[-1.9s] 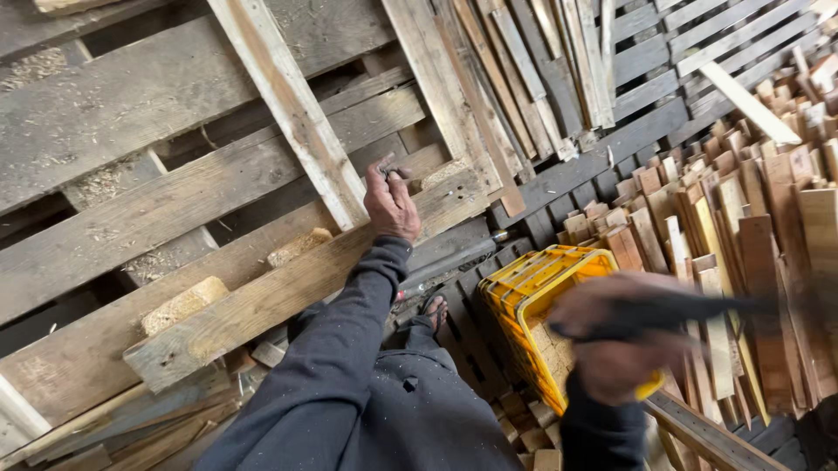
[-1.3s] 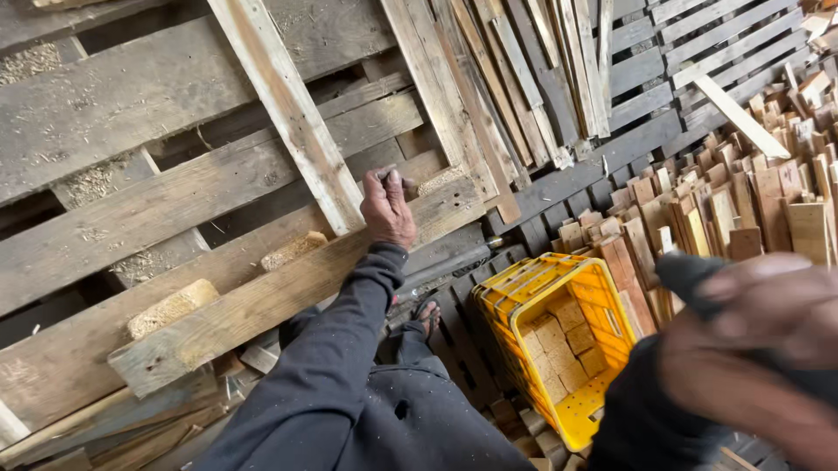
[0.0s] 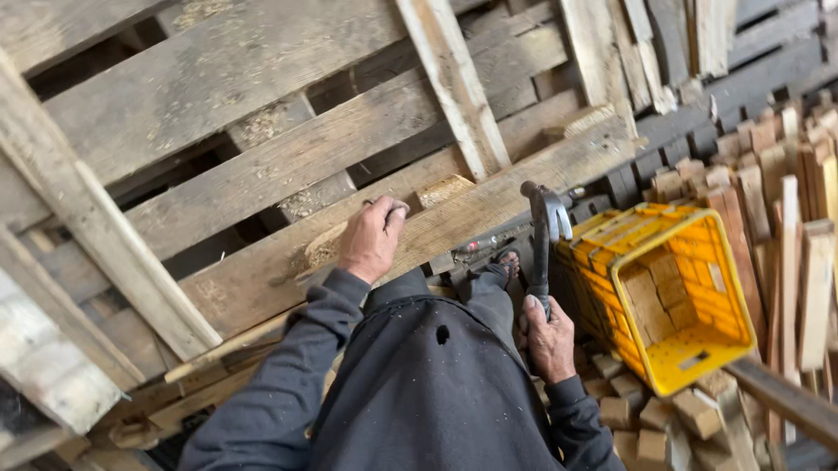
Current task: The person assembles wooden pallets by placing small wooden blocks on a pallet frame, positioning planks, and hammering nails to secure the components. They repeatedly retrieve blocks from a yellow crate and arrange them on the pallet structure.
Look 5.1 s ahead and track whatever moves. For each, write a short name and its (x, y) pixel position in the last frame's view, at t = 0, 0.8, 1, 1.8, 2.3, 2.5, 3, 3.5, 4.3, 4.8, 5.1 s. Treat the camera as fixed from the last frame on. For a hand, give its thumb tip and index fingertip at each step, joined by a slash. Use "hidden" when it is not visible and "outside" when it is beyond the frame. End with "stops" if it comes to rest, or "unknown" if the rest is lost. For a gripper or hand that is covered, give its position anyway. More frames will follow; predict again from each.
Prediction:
claw hammer with black handle: (541, 255) (507, 314) (506, 316) (514, 266) (545, 290) (538, 292) (513, 274) (508, 271) outside outside (561, 242)
few steel nails: (390, 208) (400, 198) (406, 203) (431, 224) (391, 188) (393, 187) (406, 192) (459, 199) (447, 179) hidden hidden
left hand: (402, 207)/(404, 208) (411, 197)/(415, 190) (372, 167)/(378, 170) (434, 209)/(441, 214) (395, 198)/(389, 183) (393, 197)/(391, 183) (438, 199)/(435, 204) (474, 204)/(472, 198) (447, 191)/(451, 178) (444, 188)/(449, 179) (447, 180)/(448, 171)
right hand: (530, 299)/(526, 311) (498, 357)/(492, 363) (498, 363)/(494, 361) (506, 309)/(499, 313) (529, 323)/(517, 331) (522, 326)/(512, 334) (501, 318)/(496, 320) (500, 308)/(496, 317) (749, 446)/(690, 365) (820, 427)/(722, 343) (557, 292)/(549, 310)

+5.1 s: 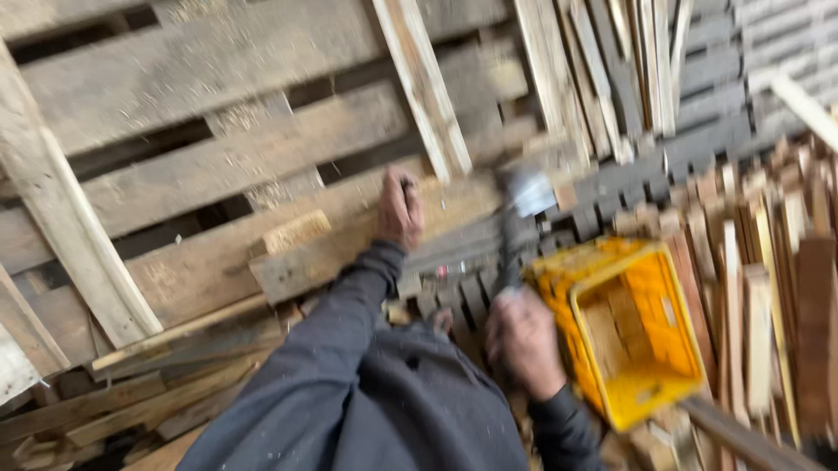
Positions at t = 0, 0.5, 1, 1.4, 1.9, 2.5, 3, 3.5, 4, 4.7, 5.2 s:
claw hammer with black handle: (511, 249) (492, 249) (470, 255) (461, 263) (467, 268) (479, 285) (690, 406) (751, 446) (784, 413) (468, 260) (441, 220)
few steel nails: hidden hidden (385, 188) (393, 220) (405, 220) (418, 221) (391, 199) (363, 176) (364, 173) hidden hidden
left hand: (411, 188)/(413, 179) (411, 183)/(411, 178) (373, 175)/(373, 165) (382, 207)/(391, 206) (389, 226)/(386, 228) (428, 225)/(430, 215) (377, 195)/(384, 176) (378, 191)/(378, 174) (380, 186)/(379, 169) (375, 161)/(380, 159) (274, 280)/(244, 220)
right hand: (504, 295)/(497, 314) (483, 302)/(483, 312) (467, 291)/(469, 303) (457, 297)/(451, 308) (459, 304)/(454, 315) (468, 333)/(460, 333) (538, 387)/(524, 357) (692, 447)/(650, 372) (739, 400)/(687, 360) (467, 305)/(468, 323) (442, 272)/(450, 280)

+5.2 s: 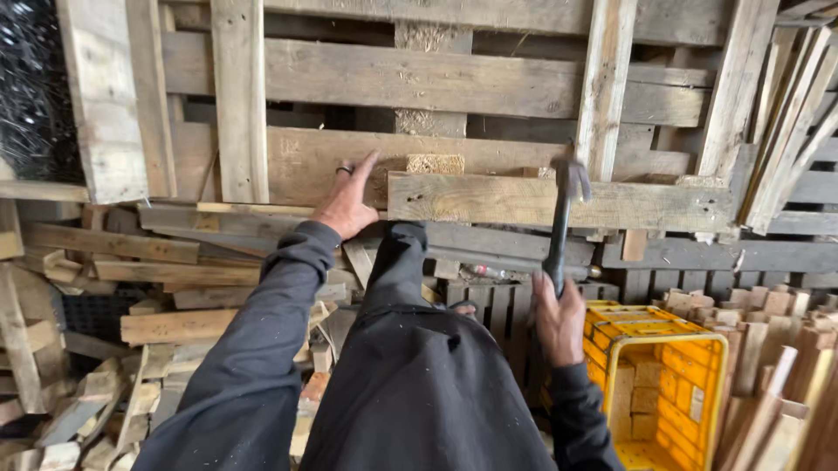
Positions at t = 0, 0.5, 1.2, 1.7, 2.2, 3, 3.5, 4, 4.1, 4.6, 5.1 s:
claw hammer with black handle: (560, 225) (544, 121) (544, 121) (544, 121) (544, 121) (544, 121) (543, 115) (559, 94) (569, 134) (501, 250) (504, 248)
small chipboard block: (435, 165) (436, 167) (432, 161) (414, 160) (414, 159) (421, 159) stops
few steel nails: hidden hidden hidden hidden hidden hidden hidden (405, 204) (409, 199) (425, 178) (436, 180)
left hand: (378, 212)/(379, 145) (414, 208)/(414, 153) (412, 220)/(412, 147) (395, 214)/(378, 159) (395, 199)/(388, 191) (372, 193)/(371, 192) (412, 194)/(412, 188) (403, 205)/(396, 205) (400, 200)/(396, 198) (439, 177)/(436, 170) (444, 183)/(444, 176)
right hand: (541, 274)/(540, 285) (500, 200)/(506, 210) (500, 191)/(480, 200) (452, 236)/(471, 216) (407, 212)/(416, 157) (412, 220)/(443, 174) (565, 172)/(585, 137) (576, 158)/(587, 160) (556, 210)/(565, 214) (496, 292)/(494, 297) (494, 300)/(495, 302)

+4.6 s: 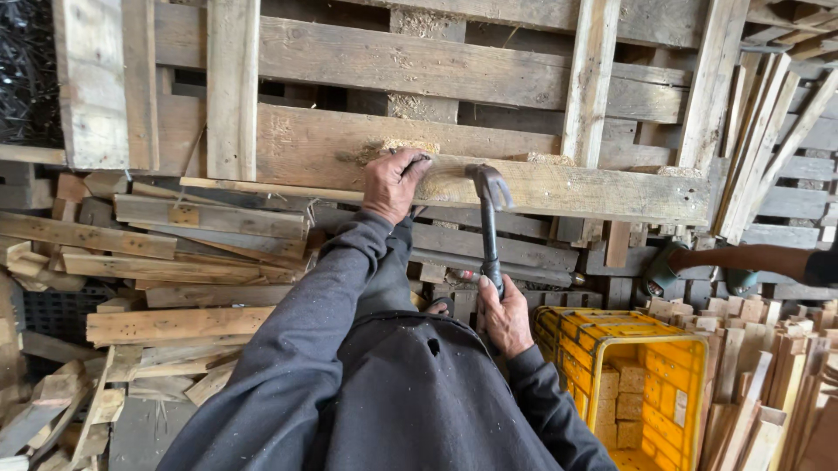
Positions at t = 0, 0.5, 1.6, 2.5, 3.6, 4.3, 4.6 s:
claw hammer with black handle: (490, 238) (494, 229) (477, 223) (583, 241) (356, 123) (359, 111) (479, 185)
few steel nails: hidden hidden hidden hidden (60, 78) outside (265, 88)
left hand: (430, 162)/(427, 154) (435, 169)/(434, 162) (378, 110)/(367, 104) (366, 107)/(365, 109) (69, 82)/(62, 70) outside (247, 91)/(257, 94)
right hand: (484, 280)/(482, 287) (483, 281)/(484, 285) (481, 258)/(478, 264) (496, 259)/(498, 261) (365, 174)/(375, 196) (362, 161)/(369, 183) (457, 247)/(458, 261)

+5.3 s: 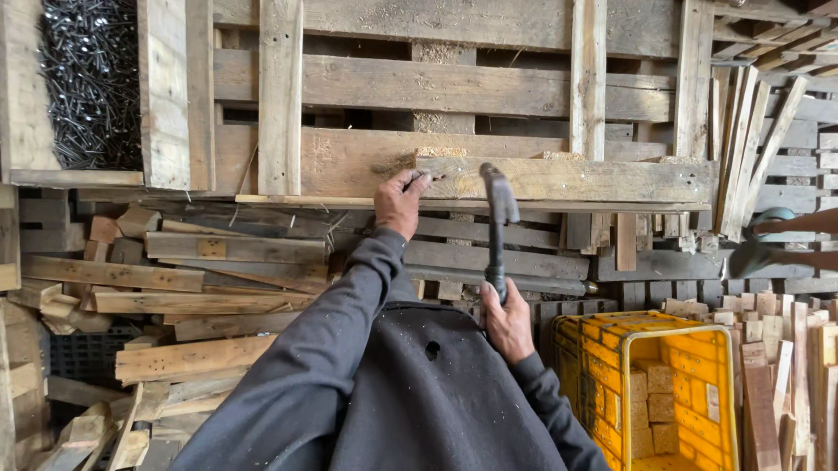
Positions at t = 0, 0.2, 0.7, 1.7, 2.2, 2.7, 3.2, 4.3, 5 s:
claw hammer with black handle: (496, 242) (486, 242) (477, 245) (547, 237) (612, 276) (669, 271) (698, 256) (274, 37) (263, 88)
weathered wooden plank with blocks: (563, 179) (563, 179) (563, 179) (563, 179) (563, 179) (563, 179) (563, 179) (563, 179) (570, 200)
small chipboard block: (441, 153) (441, 153) (441, 153) (441, 153) (441, 153) (441, 153) (441, 153) (441, 153) (425, 179)
left hand: (431, 176)/(432, 173) (435, 177)/(436, 168) (436, 188)/(438, 180) (425, 204)/(413, 133) (430, 204)/(421, 136) (432, 204)/(422, 131) (430, 204)/(421, 132) (125, 61)/(111, 34) (523, 174)/(509, 178)
right hand: (485, 284)/(483, 290) (479, 279)/(481, 289) (481, 291)/(482, 290) (523, 273)/(522, 265) (540, 256)/(533, 256) (574, 230)/(565, 236) (577, 232)/(567, 218) (284, 95)/(300, 96) (509, 194)/(501, 199)

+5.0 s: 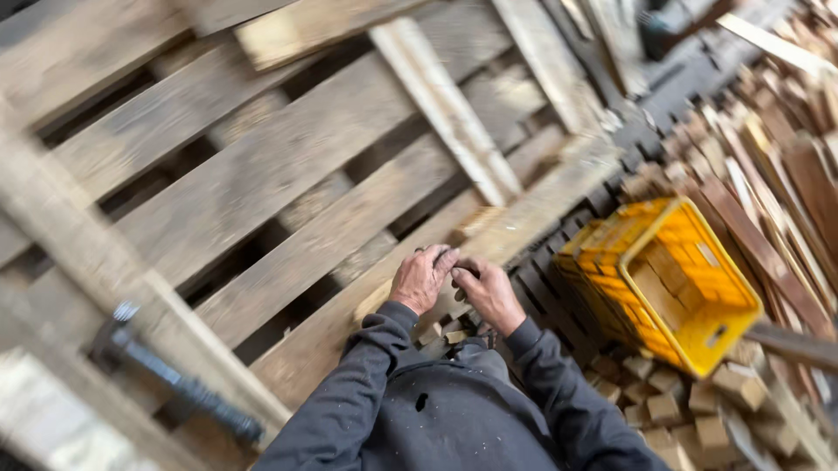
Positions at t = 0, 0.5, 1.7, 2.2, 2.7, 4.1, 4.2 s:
weathered wooden plank with blocks: (504, 233) (527, 261) outside outside outside hidden hidden
small chipboard block: (373, 305) (384, 351) hidden hidden hidden hidden hidden
left hand: (453, 253)/(442, 251) (497, 304)/(469, 309) outside outside outside (667, 305)/(660, 265) (665, 306)/(658, 264)
right hand: (453, 273)/(448, 276) (485, 331)/(470, 325) outside unknown

